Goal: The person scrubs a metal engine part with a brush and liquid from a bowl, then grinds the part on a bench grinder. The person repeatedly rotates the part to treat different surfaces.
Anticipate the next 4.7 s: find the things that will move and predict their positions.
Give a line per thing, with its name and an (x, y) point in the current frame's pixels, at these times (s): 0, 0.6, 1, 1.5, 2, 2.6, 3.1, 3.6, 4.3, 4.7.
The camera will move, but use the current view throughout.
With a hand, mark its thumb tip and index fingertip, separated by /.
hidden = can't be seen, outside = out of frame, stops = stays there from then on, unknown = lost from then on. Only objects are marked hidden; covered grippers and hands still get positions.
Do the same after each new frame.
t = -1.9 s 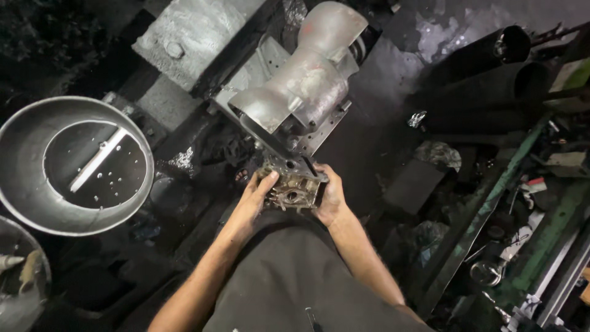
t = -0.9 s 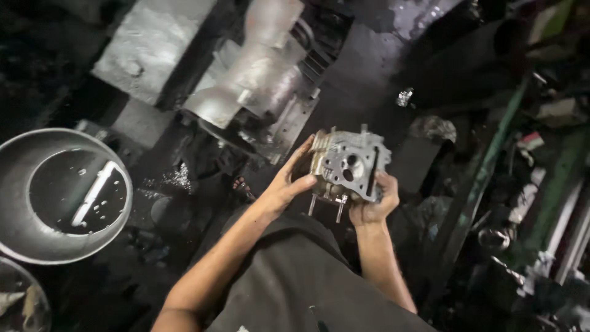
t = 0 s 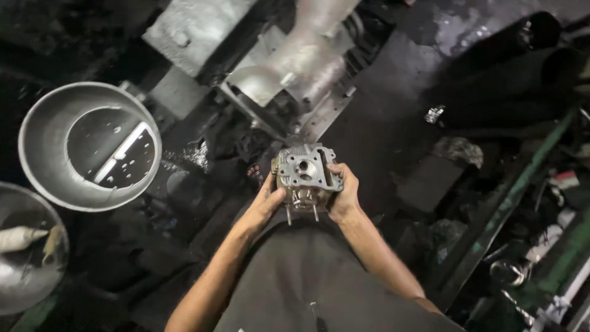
metal engine cylinder head: (306, 175) (342, 164) (346, 178) (305, 172) (316, 157) (316, 159) (292, 173) (311, 176) (315, 159) (319, 163)
left hand: (283, 189)/(284, 161) (314, 181)/(316, 144) (322, 199)/(328, 154) (301, 186)/(296, 159) (312, 162)/(310, 139) (311, 163)/(310, 135) (289, 193)/(277, 151) (288, 187)/(263, 153) (292, 140)/(312, 136) (299, 148)/(319, 144)
right hand: (333, 163)/(311, 162) (376, 171)/(359, 155) (393, 214)/(410, 156) (304, 192)/(315, 158) (309, 173)/(327, 138) (311, 175)/(328, 141) (304, 208)/(309, 163) (310, 197)/(322, 163) (298, 170)/(324, 139) (301, 174)/(328, 144)

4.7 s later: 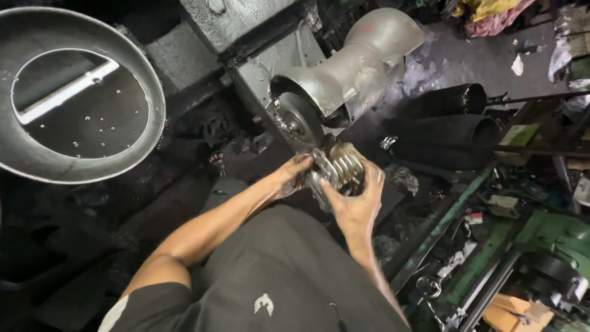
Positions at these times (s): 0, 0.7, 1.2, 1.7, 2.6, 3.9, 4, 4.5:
metal engine cylinder head: (336, 173) (324, 190) (315, 178) (301, 174) (302, 176) (301, 171) (302, 171) (347, 190)
left hand: (316, 154)/(330, 153) (316, 194)/(310, 170) (308, 169)/(314, 164) (302, 158)/(313, 164) (298, 166)/(303, 171) (298, 164)/(296, 159) (298, 164)/(297, 161) (331, 199)/(326, 167)
right hand: (322, 182)/(357, 159) (332, 197)/(341, 172) (313, 186)/(343, 158) (295, 177)/(333, 158) (307, 179)/(320, 153) (314, 174)/(318, 152) (315, 174)/(320, 153) (345, 214)/(365, 183)

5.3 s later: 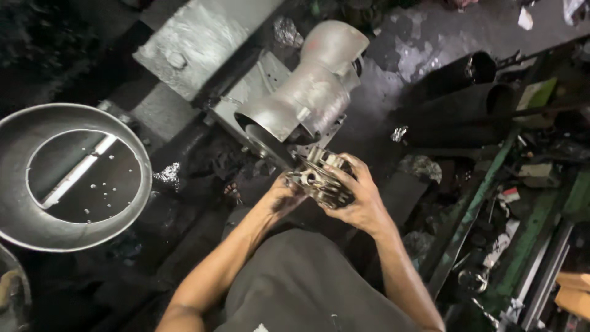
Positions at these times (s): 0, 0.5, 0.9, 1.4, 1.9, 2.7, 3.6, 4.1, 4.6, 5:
metal engine cylinder head: (324, 178) (319, 176) (313, 183) (298, 196) (286, 187) (326, 205) (295, 189) (300, 186) (297, 183) (303, 173)
left hand: (298, 188)/(312, 162) (296, 181)/(308, 164) (295, 182)/(304, 170) (284, 195)/(282, 187) (272, 179)/(275, 178) (314, 224)/(315, 192) (288, 183)/(290, 180) (291, 183)/(289, 172) (291, 185)/(268, 165) (297, 178)/(268, 163)
right hand: (324, 206)/(329, 168) (319, 202)/(324, 163) (312, 203)/(324, 170) (311, 201)/(312, 175) (296, 191)/(303, 166) (327, 235)/(344, 189) (299, 202)/(317, 177) (303, 200)/(321, 172) (298, 201)/(315, 171) (305, 191)/(317, 158)

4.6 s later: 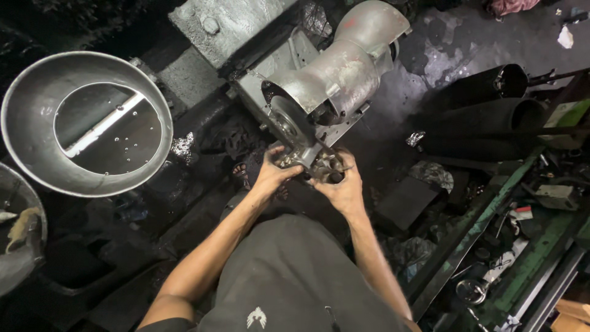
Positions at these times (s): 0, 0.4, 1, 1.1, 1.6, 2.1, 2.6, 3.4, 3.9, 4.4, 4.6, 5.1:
metal engine cylinder head: (312, 163) (319, 153) (311, 176) (317, 180) (320, 165) (315, 169) (318, 183) (333, 159) (336, 160) (334, 158) (333, 159) (305, 173)
left hand: (306, 164)/(285, 142) (313, 157)/(285, 140) (296, 199)/(279, 161) (296, 203)/(287, 165) (292, 160)/(308, 153) (296, 168)/(304, 159) (303, 191)/(299, 163) (296, 152)/(334, 150) (303, 154)/(327, 143) (303, 154)/(325, 140) (305, 158)/(326, 142) (288, 206)/(286, 175)
right hand: (310, 181)/(332, 153) (319, 172)/(336, 140) (317, 196)/(340, 164) (324, 203)/(341, 167) (325, 176)/(333, 146) (324, 183)/(331, 154) (320, 205)/(346, 177) (330, 182)/(353, 154) (333, 179)/(360, 152) (328, 176)/(355, 147) (326, 177)/(352, 147) (311, 190)/(326, 151)

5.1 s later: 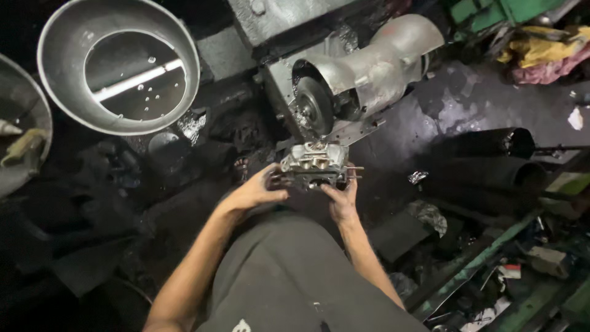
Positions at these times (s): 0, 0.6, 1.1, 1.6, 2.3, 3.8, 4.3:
metal engine cylinder head: (315, 166) (291, 188) (315, 179) (306, 166) (341, 181) (312, 166) (278, 169)
left hand: (291, 193)/(295, 165) (276, 216)/(283, 155) (309, 175)/(312, 152) (302, 150)/(301, 143) (331, 190)/(337, 154) (310, 165)/(303, 148) (282, 189)/(257, 155)
right hand: (317, 184)/(340, 150) (301, 167)/(273, 156) (352, 161)/(323, 161) (338, 137)/(319, 134) (379, 162)/(359, 158) (323, 154)/(321, 146) (291, 172)/(283, 153)

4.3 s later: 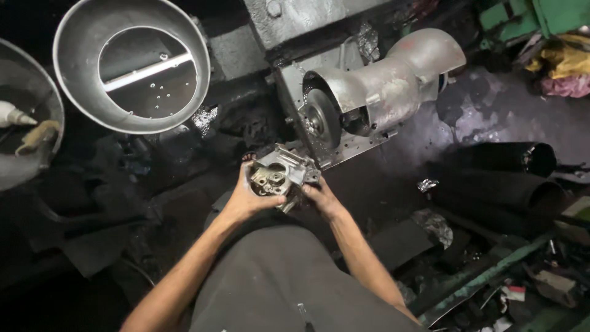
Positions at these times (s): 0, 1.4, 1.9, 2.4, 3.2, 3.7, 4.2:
metal engine cylinder head: (283, 176) (318, 182) (318, 182) (311, 182) (317, 183) (331, 183) (347, 199)
left hand: (285, 197)/(264, 160) (316, 191)/(305, 161) (310, 190)/(304, 160) (304, 181)/(293, 159) (320, 180)/(310, 153) (322, 185)/(314, 163) (327, 213)/(330, 173)
right hand: (295, 181)/(289, 160) (346, 161)/(323, 150) (342, 161)/(335, 139) (340, 158)/(313, 153) (343, 168)/(322, 159) (358, 169)/(345, 156) (379, 206)/(373, 176)

